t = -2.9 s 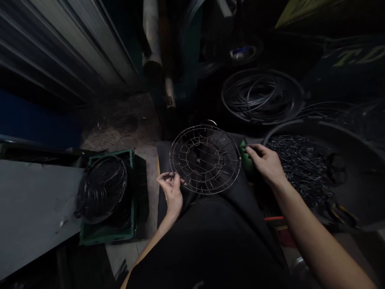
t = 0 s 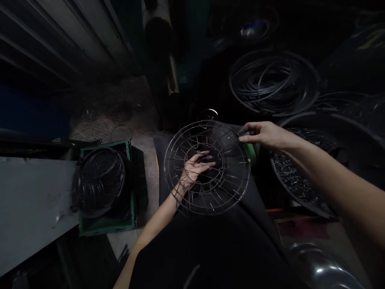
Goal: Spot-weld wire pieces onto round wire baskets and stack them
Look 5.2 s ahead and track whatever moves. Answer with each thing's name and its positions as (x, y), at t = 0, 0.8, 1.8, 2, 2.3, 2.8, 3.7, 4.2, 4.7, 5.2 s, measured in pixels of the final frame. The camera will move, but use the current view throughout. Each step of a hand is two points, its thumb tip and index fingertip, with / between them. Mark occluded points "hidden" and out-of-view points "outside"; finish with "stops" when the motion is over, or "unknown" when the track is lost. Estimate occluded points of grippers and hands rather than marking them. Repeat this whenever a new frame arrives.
round wire basket with crossbars: (207, 167) (198, 167) (176, 164) (167, 156) (162, 132) (160, 109) (157, 121) (164, 118) (157, 118) (153, 119)
left hand: (211, 166)/(207, 153) (203, 163)/(194, 152) (178, 154)/(166, 144) (170, 147)/(160, 140) (163, 128)/(152, 124) (161, 106)/(152, 102) (161, 113)/(153, 106) (161, 115)/(154, 107) (161, 114)/(153, 106) (159, 111)/(151, 105)
right hand: (236, 138)/(241, 135) (217, 124)/(227, 120) (203, 125)/(210, 123) (190, 115)/(200, 116) (183, 96)/(196, 99) (185, 68)/(201, 71) (186, 77)/(199, 81) (187, 82)/(199, 83) (183, 78)/(197, 81) (182, 74)/(196, 78)

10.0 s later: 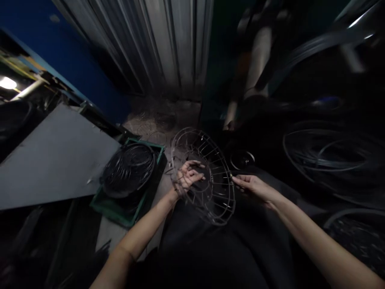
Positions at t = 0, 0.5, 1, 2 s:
round wire basket with crossbars: (203, 176) (210, 179) (223, 181) (225, 185)
right hand: (234, 178)/(239, 186) (245, 196)/(239, 191) (254, 187)/(249, 184) (235, 192)/(232, 193)

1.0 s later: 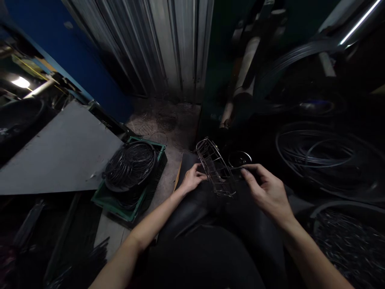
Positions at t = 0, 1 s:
right hand: (242, 171)/(239, 170) (227, 179)/(225, 180)

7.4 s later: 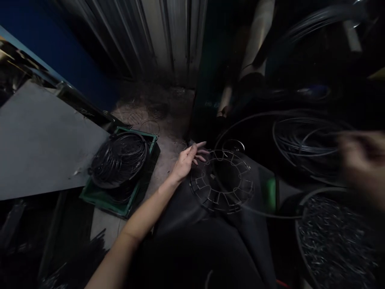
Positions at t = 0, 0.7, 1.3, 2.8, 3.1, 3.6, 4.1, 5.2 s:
round wire basket frame with open center: (221, 181) (222, 182) (216, 185) (212, 178) (216, 176) (216, 177) (216, 178) (222, 180)
large thin wire ring: hidden (222, 182) (217, 184) (213, 176) (217, 174) (216, 175) (216, 177) (221, 179)
left hand: (192, 144)/(201, 142) (188, 163)/(194, 154) (188, 162)/(190, 156) (194, 157)/(194, 157) (193, 158)/(195, 159) (194, 158)/(193, 160) (195, 157)/(194, 160) (105, 157)/(101, 156)

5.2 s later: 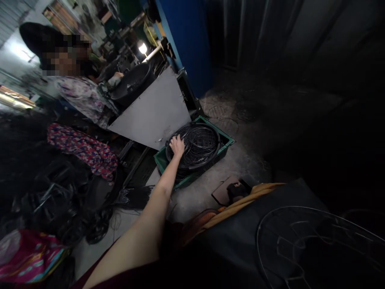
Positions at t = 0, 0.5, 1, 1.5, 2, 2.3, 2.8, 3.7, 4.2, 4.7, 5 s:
round wire basket frame with open center: (325, 261) (325, 261) (325, 261) (323, 273) (312, 266) (313, 267) (308, 259) (306, 257) (309, 260) (313, 264) (318, 267)
large thin wire ring: (325, 258) (325, 258) (325, 258) (324, 273) (312, 266) (314, 267) (308, 259) (306, 257) (309, 261) (313, 264) (318, 268)
round wire grate with parallel bars: hidden (193, 145) outside outside outside outside outside outside outside outside outside
left hand: (184, 139)/(181, 136) (180, 139)/(181, 140) outside/(299, 287) (345, 246)/(336, 213) (323, 228)/(336, 218) (318, 223)/(333, 216) (320, 234)/(331, 219) (306, 229)/(309, 215) (301, 230)/(307, 213) (304, 229)/(308, 215) outside

